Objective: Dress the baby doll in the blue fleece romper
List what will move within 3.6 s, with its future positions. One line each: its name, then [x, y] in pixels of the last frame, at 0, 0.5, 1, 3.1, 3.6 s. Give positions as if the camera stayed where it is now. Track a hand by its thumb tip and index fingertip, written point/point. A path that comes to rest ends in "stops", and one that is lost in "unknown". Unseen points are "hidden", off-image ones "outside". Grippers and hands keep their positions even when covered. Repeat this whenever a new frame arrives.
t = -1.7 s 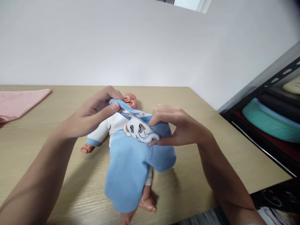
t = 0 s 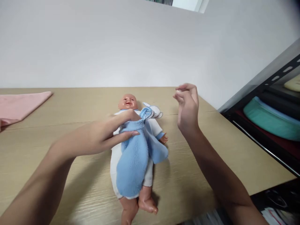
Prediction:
blue fleece romper: [140, 147] [134, 145] [140, 147] [145, 131] [142, 139]
left hand: [136, 135]/[140, 128] [127, 128]/[123, 115] [133, 124]/[111, 123] unknown
right hand: [177, 91]/[181, 91] [152, 128]/[152, 116] [161, 167]/[138, 138] [161, 138]/[143, 115] [143, 128]/[134, 113]

